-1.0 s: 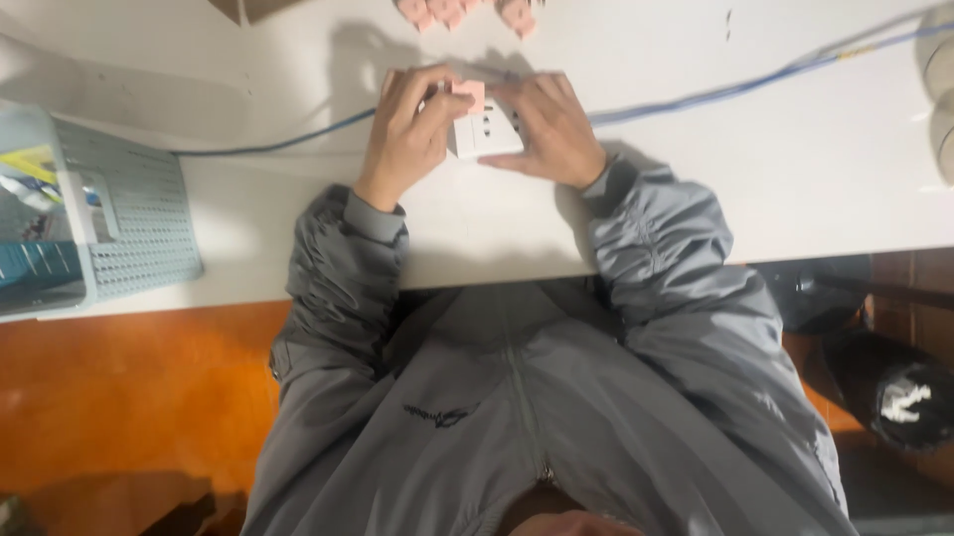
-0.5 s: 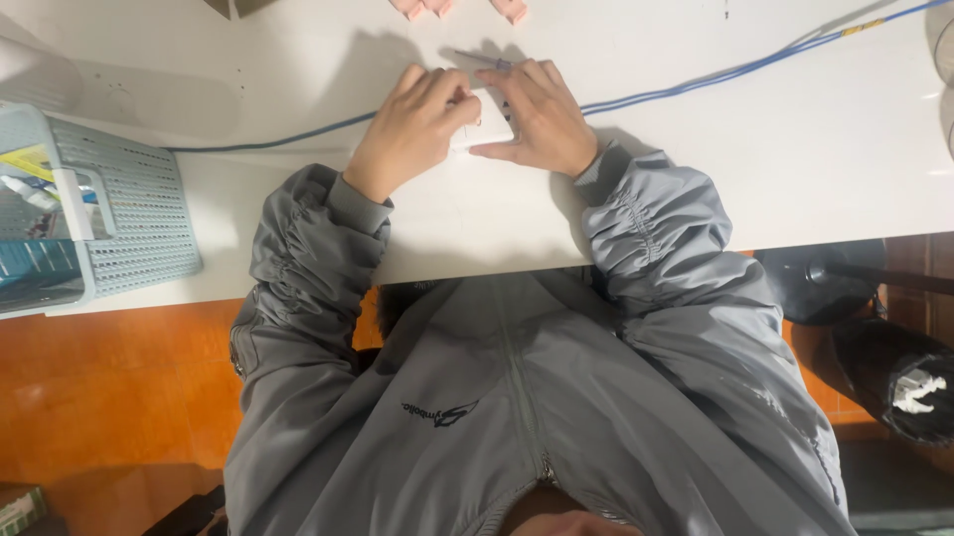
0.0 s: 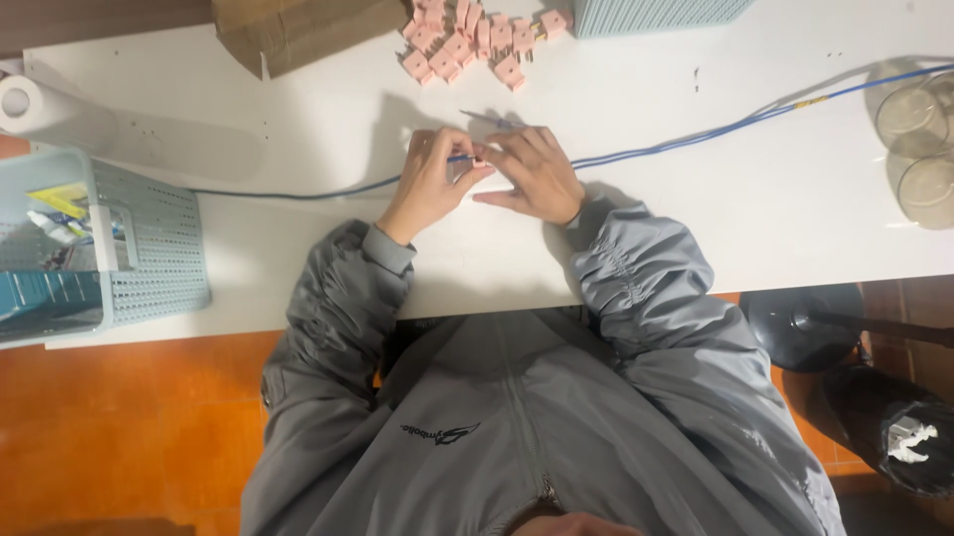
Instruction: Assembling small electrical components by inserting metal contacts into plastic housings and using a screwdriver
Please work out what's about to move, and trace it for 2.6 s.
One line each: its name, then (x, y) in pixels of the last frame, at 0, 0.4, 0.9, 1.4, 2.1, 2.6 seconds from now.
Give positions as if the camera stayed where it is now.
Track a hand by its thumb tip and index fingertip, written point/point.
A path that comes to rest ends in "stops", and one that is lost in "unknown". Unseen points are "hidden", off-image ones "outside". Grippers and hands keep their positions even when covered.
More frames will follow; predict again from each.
left hand: (487, 174)/(467, 151) (490, 183)/(476, 150) (371, 313)/(376, 294) (563, 532)/(639, 522) outside outside
right hand: (472, 202)/(477, 153) (463, 207)/(470, 152) (589, 277)/(599, 251) (416, 306)/(402, 299) (517, 266)/(508, 252) (516, 268)/(510, 252)

